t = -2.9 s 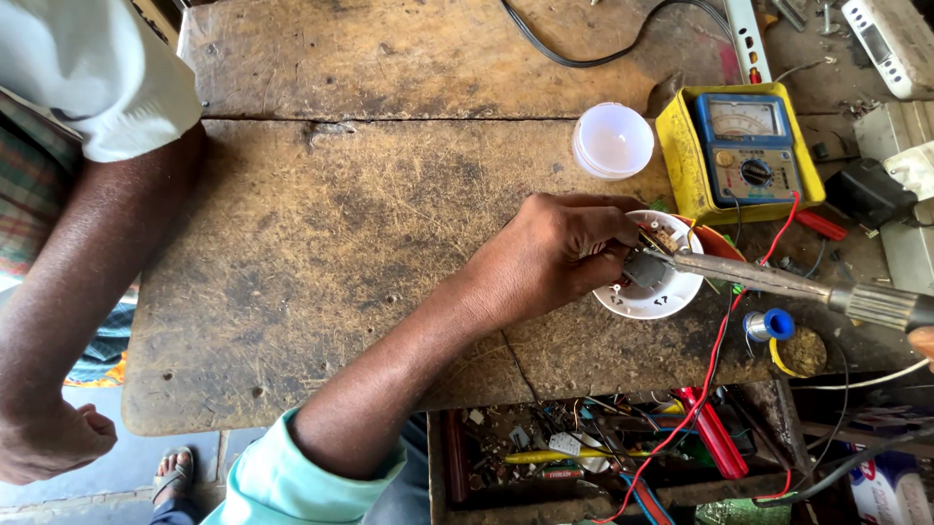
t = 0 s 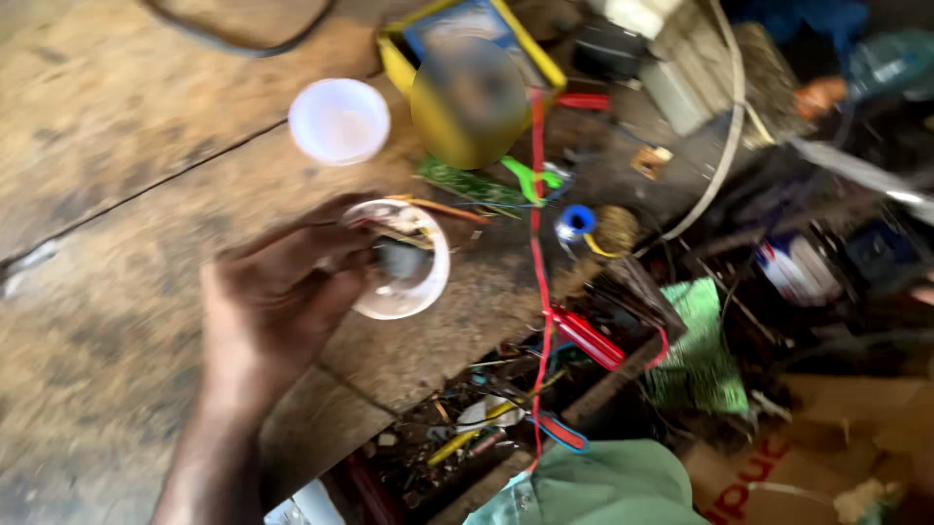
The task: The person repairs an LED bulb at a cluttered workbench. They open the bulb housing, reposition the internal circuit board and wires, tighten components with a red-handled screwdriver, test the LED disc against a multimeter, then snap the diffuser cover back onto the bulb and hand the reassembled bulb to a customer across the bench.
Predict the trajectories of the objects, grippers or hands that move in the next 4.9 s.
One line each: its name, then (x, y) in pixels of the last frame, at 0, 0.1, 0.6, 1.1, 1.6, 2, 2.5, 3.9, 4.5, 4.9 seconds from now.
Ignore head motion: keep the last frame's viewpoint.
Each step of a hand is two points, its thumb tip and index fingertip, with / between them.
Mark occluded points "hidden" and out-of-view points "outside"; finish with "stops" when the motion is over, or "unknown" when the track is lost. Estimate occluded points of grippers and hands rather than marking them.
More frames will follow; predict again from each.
white LED bulb housing: (394, 260) (379, 261) (420, 247) (443, 233) (446, 228) (447, 224) (452, 229) (412, 226) (383, 216) (400, 219)
round LED disc with orange back: (445, 210) (445, 210) (445, 210) (445, 210) (445, 210) (489, 197) (478, 218) (403, 247) (366, 234) (387, 232)
soldering iron: (876, 178) (844, 200) (767, 143) hidden hidden hidden hidden hidden hidden hidden
left hand: (366, 268)/(366, 233) (352, 264)/(352, 237) (391, 259)/(388, 222) (424, 251)/(422, 212) (429, 245)/(426, 202) (471, 296)/(431, 184) (472, 294)/(433, 177) (274, 287)/(476, 217) (204, 245)/(334, 207) (435, 280)/(276, 151)
right hand: (881, 253)/(906, 242) (879, 234)/(902, 224) (778, 165)/(749, 187) (713, 204)/(728, 175) (550, 215)/(536, 145) (547, 209)/(512, 166) (537, 248)/(518, 172) (484, 267)/(488, 173) (667, 165)/(699, 121) (577, 211)/(592, 169)

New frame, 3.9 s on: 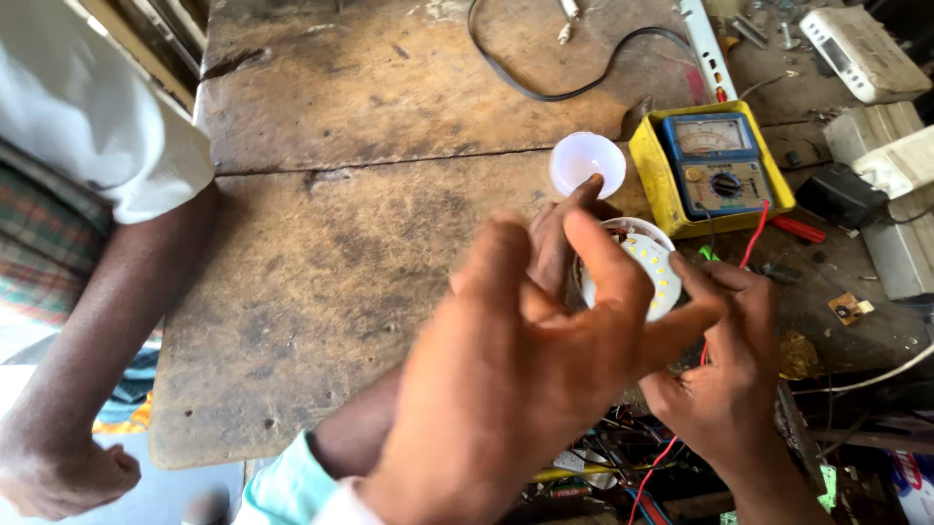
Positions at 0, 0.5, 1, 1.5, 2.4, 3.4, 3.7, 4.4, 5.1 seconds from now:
white LED bulb housing: (628, 267) (595, 250) (575, 260) (601, 265) (616, 289) (614, 288) (627, 296) (607, 305) (611, 303)
round LED disc with orange back: (642, 277) (634, 254) (608, 262) (633, 263) (676, 223) (683, 344) (670, 356) (662, 365) (646, 366)
green plastic bracket: (709, 254) (709, 254) (709, 254) (709, 254) (709, 254) (709, 254) (709, 254) (709, 254) (711, 278)
left hand: (485, 266)/(692, 282) (461, 214)/(558, 227) (572, 325)/(516, 169) (588, 325)/(559, 167) (588, 347)/(618, 182) (592, 348)/(616, 192) (593, 357)/(635, 203) (559, 365)/(613, 209) (563, 361)/(614, 209)
right hand: (625, 334)/(676, 254) (849, 323)/(904, 294) (735, 325)/(769, 292) (588, 320)/(644, 232) (715, 203)/(687, 177) (653, 334)/(673, 262) (660, 311)/(669, 250) (781, 273)/(787, 245) (732, 297)/(738, 274)

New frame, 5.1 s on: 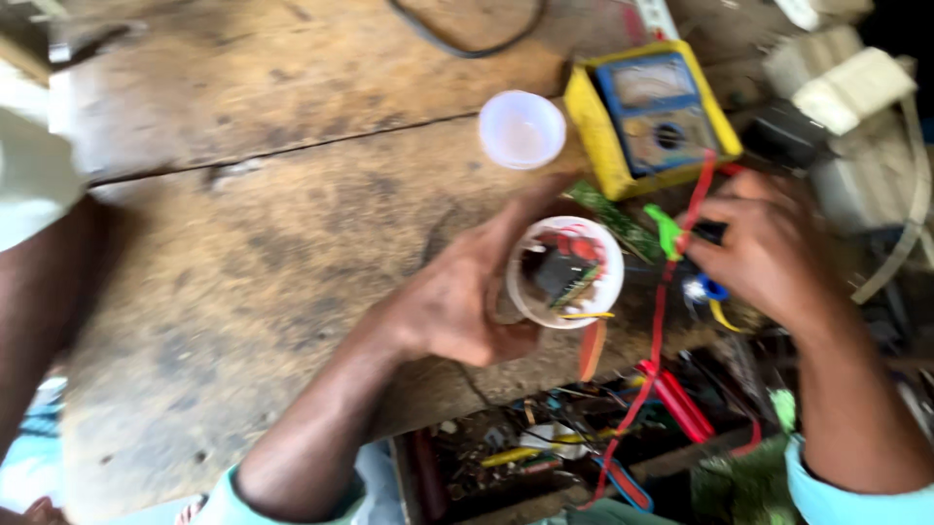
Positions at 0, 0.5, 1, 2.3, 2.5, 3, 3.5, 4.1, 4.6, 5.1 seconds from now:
white LED bulb housing: (565, 271) (582, 264) (586, 264) (592, 263) (593, 260) (589, 260) (592, 259) (595, 259) stops
round LED disc with orange back: (591, 349) (602, 340) (606, 342) (613, 339) (617, 339) (579, 348) (607, 344) (610, 342) stops
green plastic bracket: (665, 230) (780, 175) (678, 267) (645, 263) (711, 279) (668, 339) (651, 277) (608, 266) stops
left hand: (523, 335)/(559, 172) (548, 330)/(587, 159) (554, 328)/(589, 154) (570, 328)/(604, 156) (571, 328)/(604, 156) (577, 334)/(606, 166) (581, 332)/(614, 161) (576, 327)/(604, 152) (579, 328)/(606, 154) (589, 325)/(611, 143)
right hand: (689, 245)/(693, 221) (769, 202)/(781, 199) (693, 280)/(705, 257) (673, 276)/(680, 249) (706, 303)/(720, 279) (669, 356)/(675, 326) (664, 282)/(677, 261) (648, 275)/(638, 253) (636, 277)/(633, 260) (638, 277)/(637, 263)

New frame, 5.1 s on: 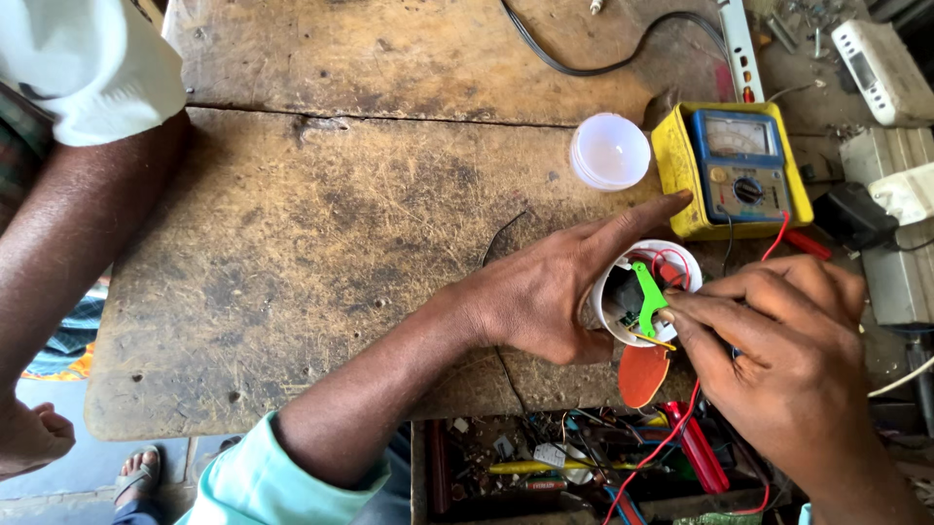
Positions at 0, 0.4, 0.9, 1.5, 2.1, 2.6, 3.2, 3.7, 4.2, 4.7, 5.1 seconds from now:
white LED bulb housing: (647, 293) (649, 291) (644, 284) (631, 283) (629, 289) (623, 292) (582, 263) (597, 271) (601, 270) (607, 269) (610, 270)
round LED disc with orange back: (642, 373) (644, 373) (645, 369) (636, 369) (620, 370) (613, 383) (586, 345) (597, 352) (603, 353) (608, 351) (611, 351)
green plastic bracket: (649, 298) (648, 297) (640, 292) (642, 304) (637, 311) (631, 312) (593, 284) (605, 292) (611, 291) (616, 289) (619, 290)
left hand: (616, 356)/(685, 186) (622, 356)/(686, 187) (610, 345)/(688, 206) (578, 347)/(656, 295) (579, 356)/(640, 309) (573, 353)/(632, 314) (528, 319)/(588, 290) (549, 327)/(599, 293) (553, 328)/(603, 289) (566, 328)/(611, 285) (570, 331)/(615, 288)
right hand: (677, 320)/(680, 306) (680, 321)/(682, 300) (690, 325)/(652, 287) (697, 324)/(705, 290) (669, 314)/(670, 318) (636, 345)/(634, 337) (666, 335)/(672, 326) (642, 316)/(654, 303) (656, 301)/(668, 297) (649, 290)/(663, 282) (652, 296)/(666, 283)

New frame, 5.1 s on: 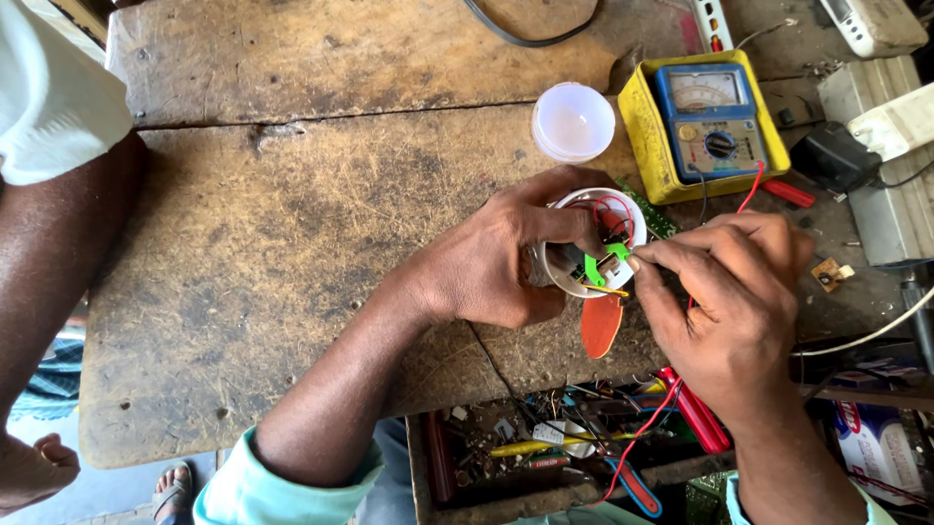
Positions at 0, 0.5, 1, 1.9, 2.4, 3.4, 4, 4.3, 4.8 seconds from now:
white LED bulb housing: (593, 242) (601, 244) (606, 244) (609, 245) (611, 246) (576, 226) (586, 230) stops
small red-handled screwdriver: (788, 193) (788, 193) (788, 193) (788, 193) (788, 193) (788, 193) (788, 192) (842, 185) (790, 264)
left hand: (560, 308)/(599, 260) (575, 312)/(606, 260) (585, 311)/(618, 258) (587, 312)/(621, 262) (589, 311)/(622, 261) (525, 297)/(571, 249) (541, 294)/(592, 245) (564, 299)/(599, 243) (572, 301)/(599, 241)
right hand: (639, 264)/(650, 249) (639, 267)/(651, 249) (657, 269)/(668, 257) (650, 274)/(671, 255) (654, 274)/(663, 257) (822, 373)/(847, 357) (791, 204)/(810, 190) (840, 202)/(862, 201) (787, 274)/(867, 240)

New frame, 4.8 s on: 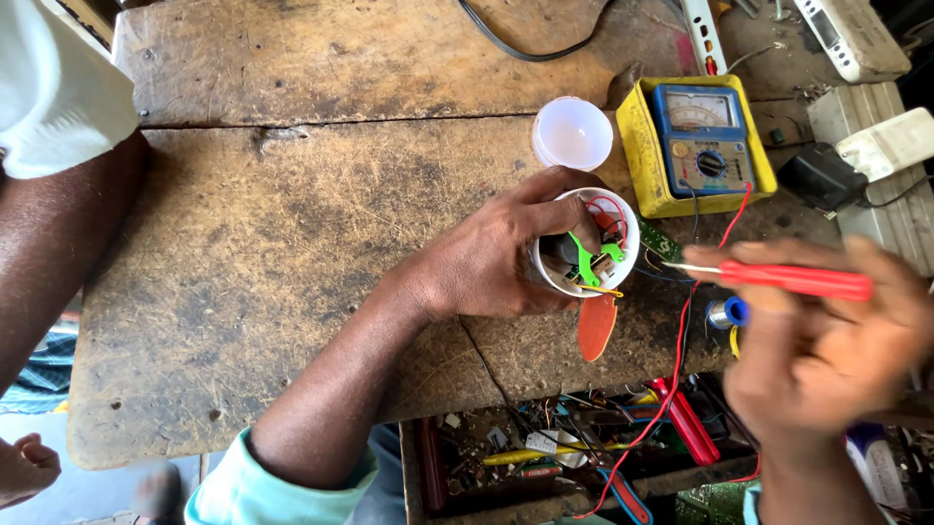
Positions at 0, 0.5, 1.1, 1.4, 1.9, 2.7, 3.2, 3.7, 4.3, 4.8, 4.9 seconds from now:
small red-handled screwdriver: (781, 277) (721, 275) (716, 274) (710, 276) (700, 275) (693, 275) (692, 280) (694, 287) (694, 291) (694, 286) (698, 295)
right hand: (777, 288)/(854, 257) (703, 278)/(787, 237) (696, 281)/(778, 239) (689, 282)/(767, 232) (677, 277)/(751, 238) (675, 284)/(750, 232) (673, 282)/(731, 264) (680, 287)/(729, 255) (672, 289)/(732, 260) (655, 299)/(723, 269) (651, 289)/(692, 263)

